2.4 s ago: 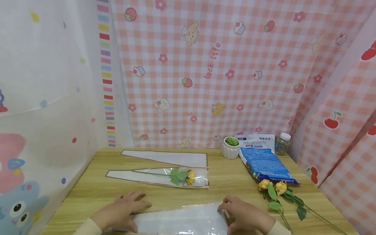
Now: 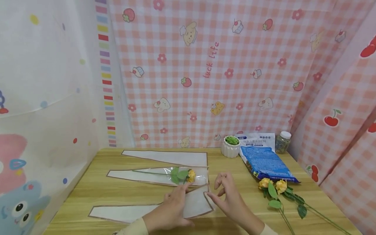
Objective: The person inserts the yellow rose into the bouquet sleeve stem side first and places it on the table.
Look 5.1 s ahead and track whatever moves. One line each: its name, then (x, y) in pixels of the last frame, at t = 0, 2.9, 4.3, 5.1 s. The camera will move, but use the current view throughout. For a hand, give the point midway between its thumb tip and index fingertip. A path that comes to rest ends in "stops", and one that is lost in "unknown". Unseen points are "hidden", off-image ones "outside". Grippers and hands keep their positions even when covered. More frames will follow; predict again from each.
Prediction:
clear bouquet sleeve with brown trim: (159, 211) (147, 209) stops
yellow rose with stem: (302, 202) hidden (311, 165) (308, 161)
left hand: (193, 198) (184, 195) stops

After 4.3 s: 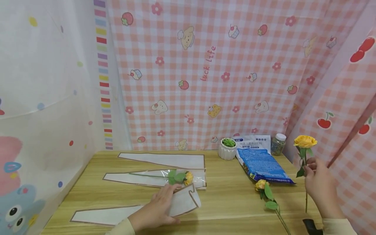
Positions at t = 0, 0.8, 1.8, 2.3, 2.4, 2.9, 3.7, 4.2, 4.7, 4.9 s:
yellow rose with stem: (305, 166) (302, 162) (272, 157) (254, 157) (251, 157) (237, 160) (230, 163) (220, 173) (212, 180) (207, 184)
right hand: (301, 162) (297, 158) (270, 151) (252, 151) (249, 151) (236, 155) (228, 156) (221, 162) (214, 171) (211, 175)

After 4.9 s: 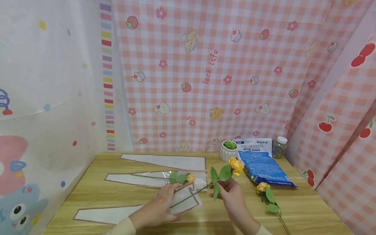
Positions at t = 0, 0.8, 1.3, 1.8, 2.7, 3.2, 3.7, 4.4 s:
yellow rose with stem: (209, 185) (197, 192) (194, 194) (192, 194) (194, 193) (193, 192) (192, 192) (185, 196)
right hand: (212, 177) (203, 184) (202, 186) (204, 186) (201, 186) (213, 185) (220, 174) (213, 182)

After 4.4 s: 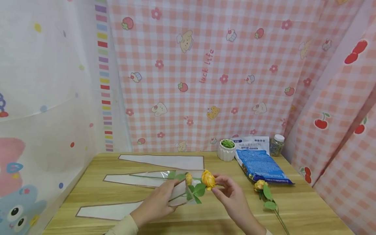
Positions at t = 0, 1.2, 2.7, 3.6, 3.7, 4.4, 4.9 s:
clear bouquet sleeve with brown trim: (144, 206) (143, 206) (141, 205) (141, 203) (141, 203) (155, 197) (161, 192)
yellow rose with stem: (183, 195) (181, 196) (165, 198) (158, 198) (158, 198) (166, 195) (168, 188)
left hand: (179, 190) (184, 193) (183, 192) (185, 192) (185, 191) (163, 193) (158, 193)
right hand: (211, 181) (209, 183) (195, 190) (189, 194) (188, 196) (200, 190) (206, 174)

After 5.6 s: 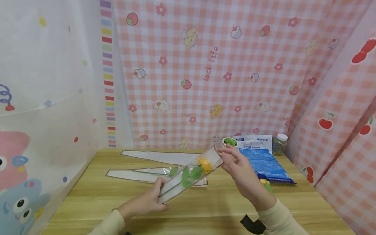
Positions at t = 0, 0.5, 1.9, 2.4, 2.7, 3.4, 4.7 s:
clear bouquet sleeve with brown trim: (171, 187) (167, 188) (158, 199) stops
yellow rose with stem: (180, 181) (177, 185) (163, 199) stops
left hand: (169, 192) (165, 188) (133, 195) (132, 195) (132, 195) (133, 194) (134, 192)
right hand: (218, 151) (216, 168) (202, 198) (204, 197) (211, 186) (208, 156) (205, 152)

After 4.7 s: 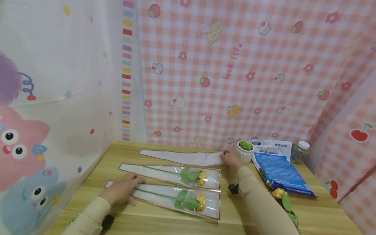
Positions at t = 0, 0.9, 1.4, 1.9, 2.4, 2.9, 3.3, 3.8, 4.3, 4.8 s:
sleeved yellow rose: (173, 174) (173, 174) (173, 174) (173, 174) (174, 174) (175, 173) (179, 164) (180, 156) stops
clear bouquet sleeve with brown trim: (186, 157) (205, 156) (206, 182) (184, 196) (183, 204) (189, 203) (192, 202) (190, 200) (200, 218) (201, 222)
left hand: (144, 188) (152, 170) (190, 191) (157, 191) (159, 169) (177, 173) (181, 163) (181, 155) (178, 176) (177, 190)
right hand: (219, 153) (222, 143) (235, 144) (224, 178) (220, 193) (226, 195) (229, 195) (228, 195) (234, 203) (234, 208)

